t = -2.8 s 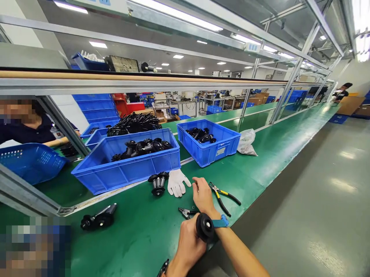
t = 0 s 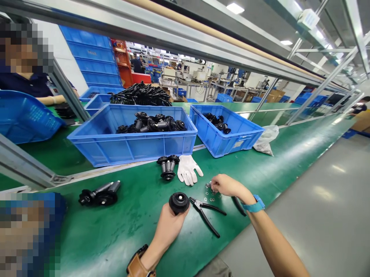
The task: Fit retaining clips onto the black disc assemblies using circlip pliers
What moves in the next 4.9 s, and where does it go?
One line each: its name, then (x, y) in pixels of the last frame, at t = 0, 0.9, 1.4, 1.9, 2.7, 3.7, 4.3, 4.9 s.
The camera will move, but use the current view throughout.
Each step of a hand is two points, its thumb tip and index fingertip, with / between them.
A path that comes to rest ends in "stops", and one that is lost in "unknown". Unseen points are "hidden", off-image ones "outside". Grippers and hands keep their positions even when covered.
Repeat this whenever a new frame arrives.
black disc assembly: (179, 203) (181, 204) (180, 209) (179, 210) (172, 198) (177, 204) (178, 204) (187, 206)
black-handled circlip pliers: (204, 211) (204, 211) (204, 211) (204, 211) (202, 207) (203, 214) (204, 215) (216, 203)
left hand: (191, 204)/(190, 207) (193, 205)/(191, 209) (190, 210)/(191, 202) (186, 210)/(188, 201) (188, 196)/(179, 211) (193, 205)/(180, 216) (193, 203)/(181, 217) (195, 210)/(192, 208)
right hand: (208, 189)/(211, 188) (214, 189)/(208, 189) (195, 196)/(194, 192) (191, 195)/(189, 193) (204, 217)/(205, 202) (205, 217)/(204, 214) (206, 218)/(203, 208) (209, 205)/(204, 211)

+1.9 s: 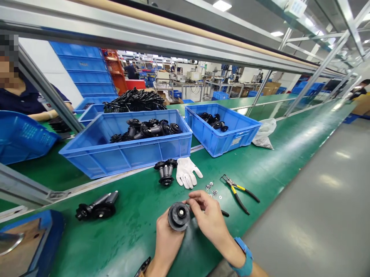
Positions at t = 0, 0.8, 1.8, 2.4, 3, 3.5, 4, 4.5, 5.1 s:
black disc assembly: (179, 216) (170, 205) (176, 210) (177, 210) (187, 211) (190, 214) (191, 216) (190, 215) (183, 216)
black-handled circlip pliers: (224, 213) (203, 211) (205, 217) (206, 217) (216, 205) (215, 206) (216, 205) (215, 212) (206, 222)
left hand: (186, 215)/(188, 206) (186, 201)/(179, 217) (192, 209)/(180, 222) (192, 208)/(182, 223) (195, 215)/(192, 212) (190, 218)/(191, 211) (178, 219)/(187, 205) (181, 221)/(188, 207) (186, 216)/(189, 217)
right hand: (189, 200)/(188, 198) (206, 220)/(206, 205) (207, 220)/(206, 218) (208, 221)/(204, 211) (209, 208)/(205, 215) (212, 210)/(208, 217) (210, 208)/(206, 217) (209, 216)/(214, 223) (210, 227)/(212, 231)

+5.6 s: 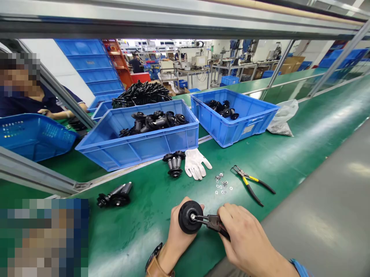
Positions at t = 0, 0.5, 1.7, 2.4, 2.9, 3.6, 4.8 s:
black disc assembly: (191, 217) (190, 216) (190, 215) (193, 211) (194, 207) (185, 206) (184, 204)
black-handled circlip pliers: (215, 223) (214, 224) (213, 223) (215, 215) (215, 212) (204, 218) (217, 208)
left hand: (202, 208)/(195, 218) (200, 205)/(193, 218) (199, 206)/(196, 216) (192, 212)/(197, 215) (193, 212)/(199, 209) (191, 208)/(190, 198) (192, 204)/(188, 194)
right hand: (225, 225)/(224, 229) (225, 228)/(223, 231) (228, 231)/(223, 231) (229, 221)/(223, 221) (230, 217)/(224, 217) (218, 226)/(212, 228) (239, 186)/(250, 175)

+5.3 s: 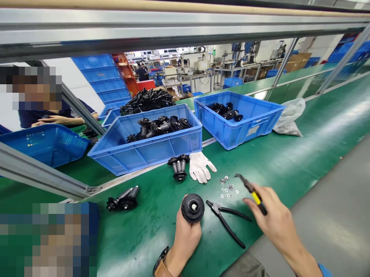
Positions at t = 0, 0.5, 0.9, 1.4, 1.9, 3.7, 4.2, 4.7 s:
black disc assembly: (193, 209) (195, 210) (195, 210) (195, 209) (145, 175) hidden hidden hidden
black disc assembly: (116, 202) (116, 202) (116, 202) (116, 202) (116, 202) hidden hidden (200, 221)
yellow-and-black circlip pliers: (254, 195) (222, 222) (222, 224) (221, 224) (251, 184) hidden hidden (254, 186)
left hand: (196, 211)/(193, 200) (196, 213)/(200, 206) (196, 214)/(201, 208) (196, 214)/(200, 205) (157, 169)/(150, 169) unknown
right hand: (248, 200)/(249, 187) (221, 227)/(219, 216) (222, 229)/(219, 221) (224, 228)/(222, 227) (245, 187)/(250, 179) unknown

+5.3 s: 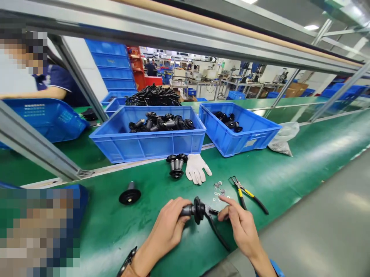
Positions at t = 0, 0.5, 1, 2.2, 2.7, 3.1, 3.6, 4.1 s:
black disc assembly: (195, 210) (200, 212) (203, 221) (179, 194) (176, 195) (179, 200) (186, 210) (185, 217)
left hand: (188, 214)/(192, 209) (192, 216)/(195, 211) (198, 224)/(201, 217) (181, 198)/(183, 202) (183, 200)/(182, 206) (189, 204)/(185, 211) (200, 218)/(195, 224) (202, 228)/(196, 234)
right hand: (228, 207)/(218, 197) (216, 229)/(214, 198) (205, 241)/(201, 204) (227, 227)/(218, 226) (221, 208)/(216, 207) (241, 240)/(236, 222) (241, 242)/(235, 239) (204, 231)/(199, 230)

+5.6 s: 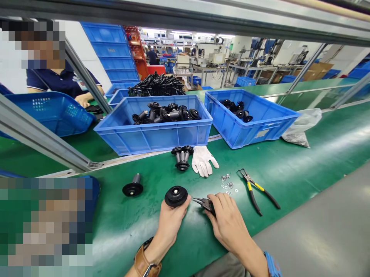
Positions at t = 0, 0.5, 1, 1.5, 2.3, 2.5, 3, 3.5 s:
black disc assembly: (176, 197) (176, 197) (174, 194) (168, 192) (175, 185) (175, 186) (175, 189) (176, 190)
black-handled circlip pliers: (208, 205) (206, 203) (204, 201) (197, 179) (196, 177) (194, 180) stops
small metal retaining clip: (193, 199) (191, 199) (190, 198) (184, 177) (177, 182) (177, 184) (177, 187) (178, 188)
left hand: (192, 195)/(182, 206) (193, 195)/(182, 207) (190, 193)/(184, 202) (183, 189)/(178, 189) (179, 186)/(179, 180) (176, 189)/(178, 178) (175, 191)/(178, 180) (174, 192)/(179, 181)
right hand: (209, 209)/(207, 199) (209, 207)/(206, 198) (211, 204)/(205, 191) (202, 181)/(198, 175) (198, 182)/(194, 180) (200, 183)/(195, 183) (202, 184)/(197, 185) (204, 185)/(198, 187)

